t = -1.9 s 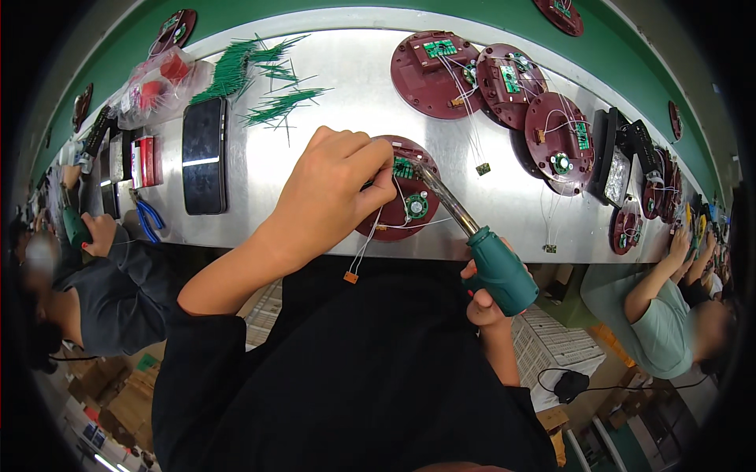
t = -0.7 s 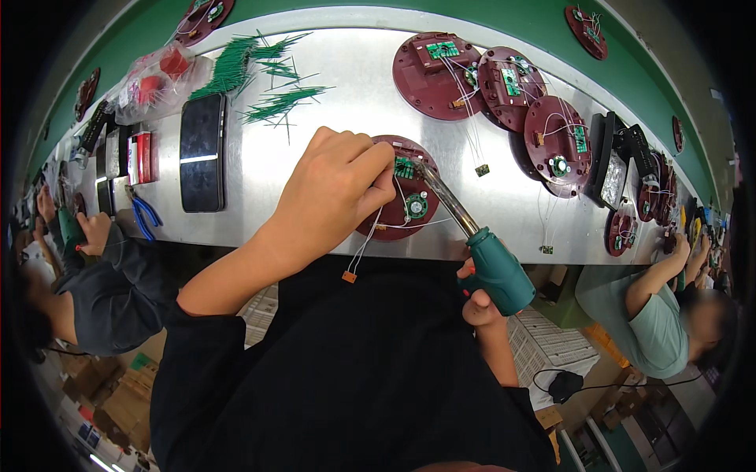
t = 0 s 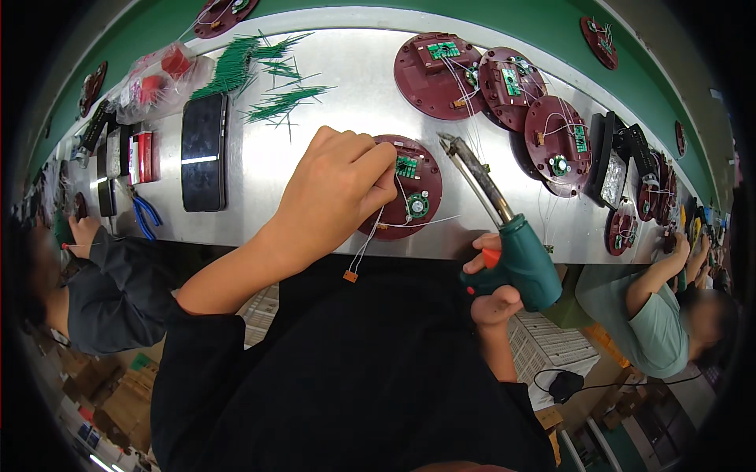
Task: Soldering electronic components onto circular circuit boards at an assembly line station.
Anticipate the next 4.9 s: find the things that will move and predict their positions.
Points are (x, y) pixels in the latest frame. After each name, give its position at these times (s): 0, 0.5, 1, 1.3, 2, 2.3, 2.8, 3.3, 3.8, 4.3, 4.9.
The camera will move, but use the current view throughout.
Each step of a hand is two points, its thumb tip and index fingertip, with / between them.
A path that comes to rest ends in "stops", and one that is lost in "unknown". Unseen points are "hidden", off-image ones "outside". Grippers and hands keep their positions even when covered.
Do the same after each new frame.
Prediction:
green soldering gun: (520, 254) (507, 211) (518, 213) (527, 223) (553, 237) (552, 235) (548, 250) (521, 256) (513, 258) (532, 253) (525, 249)
maroon disc with circuit board: (397, 189) (399, 190) (394, 188) (403, 188) (409, 186) (413, 187) (414, 188) (416, 190) (418, 190) (418, 189) (427, 192)
left hand: (382, 177)/(383, 171) (386, 177)/(388, 168) (340, 152)/(334, 124) (386, 177)/(378, 166) (392, 175)/(389, 165) (407, 171)/(400, 162) (431, 179)/(422, 172) (417, 175)/(410, 172) stops
right hand: (508, 300)/(478, 239) (511, 249)/(462, 193) (521, 251)/(473, 195) (531, 264)/(482, 203) (558, 279)/(515, 218) (557, 274)/(512, 217) (550, 292)/(510, 228) (515, 287)/(489, 261) (501, 294)/(490, 247) (532, 292)/(497, 242) (517, 291)/(497, 233)

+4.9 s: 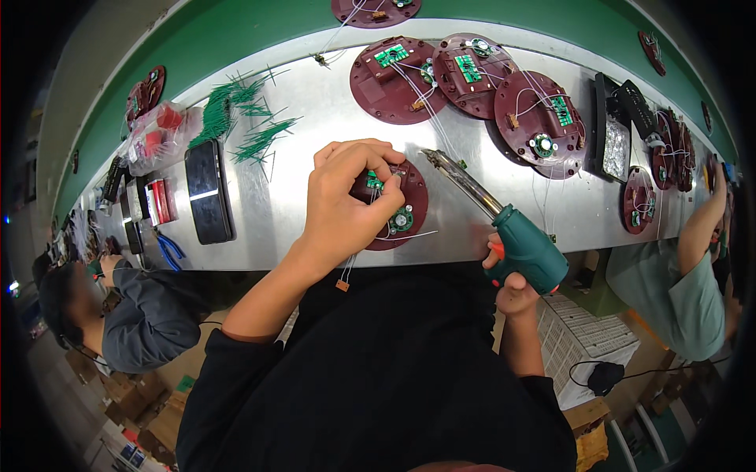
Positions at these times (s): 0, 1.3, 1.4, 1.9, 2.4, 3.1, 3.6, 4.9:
green soldering gun: (522, 243) (531, 239) (534, 239) (546, 234) (560, 227) (542, 229) (509, 253) (501, 245)
maroon disc with circuit board: (385, 203) (359, 88) outside (544, 3) stops
maroon disc with circuit board: (376, 6) (376, 6) (376, 6) outside (374, 190) (371, 190) (371, 190) (378, 191)
short green wire: hidden hidden hidden hidden hidden hidden (355, 174) (380, 173)
left hand: (392, 182)/(383, 180) (351, 137)/(339, 61) (336, 29)/outside (464, 2)/outside (391, 239)/(379, 152) (277, 166)/(269, 165) (351, 178)/(344, 171) (371, 179)/(370, 170)
right hand: (513, 290)/(494, 229) (522, 285)/(502, 232) (527, 286)/(503, 232) (546, 280)/(517, 220) (565, 274)/(520, 218) (551, 273)/(497, 222) (489, 303)/(471, 236) (484, 285)/(476, 234)

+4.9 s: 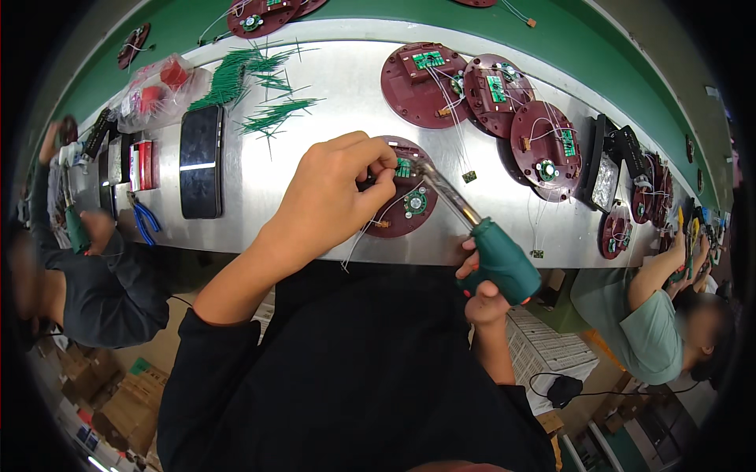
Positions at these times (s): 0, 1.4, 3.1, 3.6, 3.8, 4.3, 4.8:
green soldering gun: (499, 255) (525, 261) (502, 246) (517, 246) (518, 246) (523, 245) (530, 243)
maroon disc with circuit board: (391, 188) (400, 191) (402, 191) (404, 193) (404, 192) (415, 204) outside
left hand: (385, 174)/(386, 165) (407, 172)/(395, 170) (401, 169)/(393, 167) (400, 167)/(392, 166) (401, 166)/(390, 164) (393, 245)/(411, 186) (410, 13)/outside
right hand: (483, 290)/(472, 242) (518, 300)/(487, 238) (486, 283)/(474, 248) (515, 288)/(488, 232) (517, 287)/(488, 231) (523, 288)/(495, 228) (532, 282)/(499, 225)

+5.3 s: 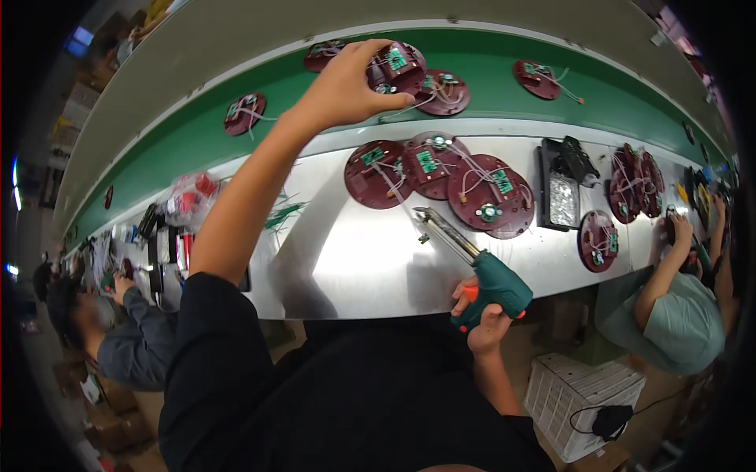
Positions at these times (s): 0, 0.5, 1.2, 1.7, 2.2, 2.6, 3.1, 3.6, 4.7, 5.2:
green soldering gun: (496, 281) (491, 269) (510, 297) (528, 294) (519, 286) (498, 294) (492, 306) (476, 306) (502, 296) (500, 296)
maroon disc with circuit board: (395, 70) (352, 255) (361, 248) (361, 248) (361, 248) (361, 248) (369, 252) stops
maroon disc with circuit board: (244, 114) (244, 114) (287, 101) (391, 180) (384, 185) stops
left hand: (404, 108)/(390, 51) (374, 288)/(352, 222) (296, 112)/(280, 84) (390, 208)/(403, 146) (293, 235)/(279, 237) (296, 243)/(289, 245) (366, 267)/(359, 263) (373, 264)/(364, 264) stops
right hand: (497, 313)/(470, 274) (492, 304)/(460, 271) (502, 332)/(479, 289) (526, 327)/(496, 286) (522, 320)/(489, 282) (495, 330)/(469, 287) (482, 342)/(469, 298) (465, 333)/(454, 307) (499, 329)/(471, 300) (498, 326)/(470, 296)

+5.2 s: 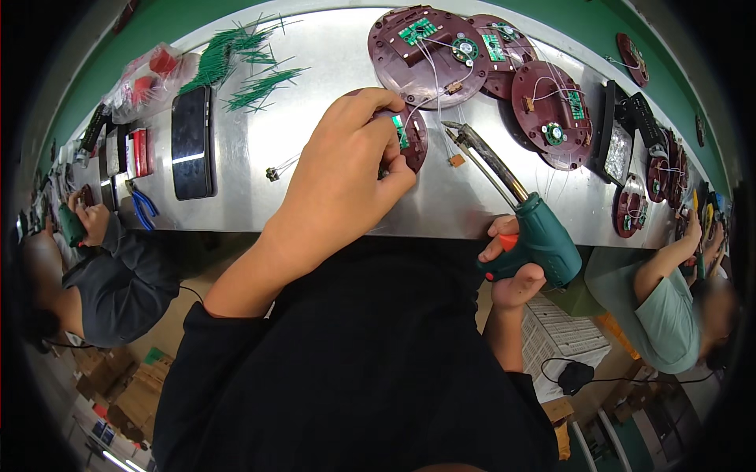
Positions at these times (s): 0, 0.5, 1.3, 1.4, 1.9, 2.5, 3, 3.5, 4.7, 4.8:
green soldering gun: (543, 236) (544, 235) (526, 227) (534, 232) (554, 243) (555, 254) (536, 255) (507, 249) stops
maroon disc with circuit board: (382, 139) (370, 151) (377, 188) (377, 189) stops
left hand: (396, 163)/(379, 160) (372, 204)/(380, 118) (380, 204)/(369, 150) (386, 200)/(391, 156) (396, 202)/(401, 189) (398, 179)/(388, 177) (388, 170)/(381, 168) stops
right hand: (542, 276)/(501, 223) (544, 278)/(502, 223) (516, 276)/(483, 211) (524, 280)/(490, 215) (546, 287)/(511, 222) (546, 298)/(513, 228) (523, 298)/(499, 225) (492, 284)/(474, 254) (487, 288)/(477, 237) (483, 288)/(474, 238)

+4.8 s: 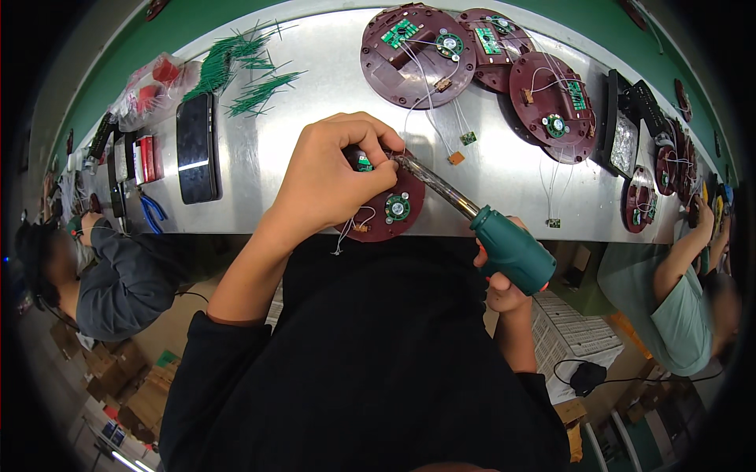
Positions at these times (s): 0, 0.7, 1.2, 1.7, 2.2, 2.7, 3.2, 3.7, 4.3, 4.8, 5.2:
green soldering gun: (508, 244) (525, 246) (538, 246) (541, 244) (556, 229) (549, 215) (552, 221) (554, 225) (556, 231) (555, 234) (537, 252)
maroon disc with circuit board: (378, 194) (378, 193) (376, 195) (368, 193) (363, 192) (153, 144) (113, 133) (340, 181) (356, 184) stops
left hand: (388, 170)/(378, 172) (388, 170)/(378, 173) (385, 171)/(373, 171) (377, 175)/(366, 165) (367, 244)/(360, 132) (195, 182)/(112, 114) unknown
right hand: (486, 286)/(479, 235) (510, 286)/(487, 238) (531, 291)/(495, 225) (531, 296)/(500, 224) (549, 275)/(519, 216) (552, 263)/(520, 206) (552, 266)/(518, 213) (551, 275)/(517, 207) (549, 281)/(519, 210) (549, 286)/(518, 215) (525, 308)/(499, 226)

